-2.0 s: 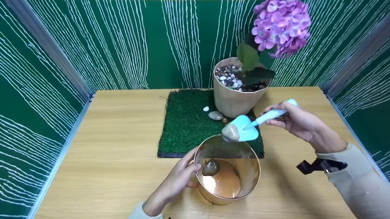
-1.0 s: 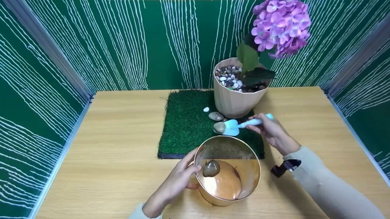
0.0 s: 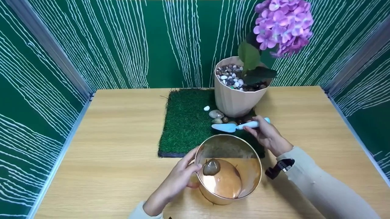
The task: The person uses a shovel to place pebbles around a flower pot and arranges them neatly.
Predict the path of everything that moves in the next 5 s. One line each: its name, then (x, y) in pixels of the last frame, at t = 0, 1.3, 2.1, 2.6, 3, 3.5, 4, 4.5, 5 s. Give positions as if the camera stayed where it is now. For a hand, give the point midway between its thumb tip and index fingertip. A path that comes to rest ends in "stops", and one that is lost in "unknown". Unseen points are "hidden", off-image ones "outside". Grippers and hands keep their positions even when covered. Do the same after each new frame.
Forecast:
light blue toy shovel: (237, 127) (262, 122) (231, 154) (224, 157) (221, 160) (223, 164) (223, 171) (225, 173) (225, 176)
large brown pebble: (211, 167) (211, 167) (211, 167) (211, 167) (212, 169) (212, 179) (216, 192) stops
right hand: (258, 119) (291, 109) (243, 160) (233, 166) (229, 167) (230, 163) (231, 166) (231, 164) (229, 168)

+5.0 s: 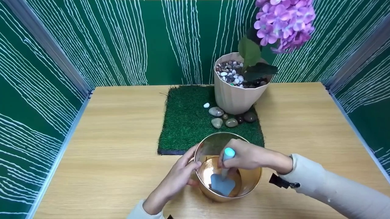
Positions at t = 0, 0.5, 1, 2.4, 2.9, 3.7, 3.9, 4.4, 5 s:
light blue toy shovel: (225, 173) (223, 173) (223, 174) (229, 168) (229, 166) (232, 165) (232, 163) (234, 161) (250, 137)
large brown pebble: (216, 192) (213, 190) (215, 191) (214, 188) (214, 186) (215, 182) (215, 181) (217, 176) (228, 147)
right hand: (229, 166) (229, 166) (229, 167) (239, 153) (243, 150) (248, 146) (249, 145) (253, 140) (272, 121)

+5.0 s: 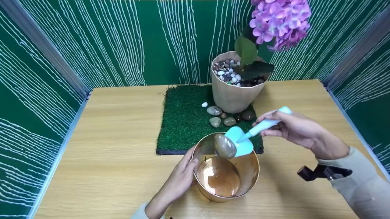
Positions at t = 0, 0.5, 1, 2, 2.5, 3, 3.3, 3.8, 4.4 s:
light blue toy shovel: (247, 136) (253, 115) (241, 117) (224, 118) (223, 117) (227, 119) (235, 119) (252, 122) (270, 125)
shiny gold pot: (225, 167) (225, 166) (225, 166) (226, 166) (226, 166) (225, 167) (226, 167) (224, 167) (216, 169)
large brown pebble: (225, 146) (230, 120) (219, 118) (203, 118) (201, 111) stops
left hand: (204, 149) (204, 149) (204, 149) (204, 149) (204, 149) (204, 149) (204, 148) (205, 149) (196, 151)
right hand: (269, 119) (277, 103) (262, 106) (241, 110) (242, 109) (248, 109) (257, 110) (276, 113) (297, 118)

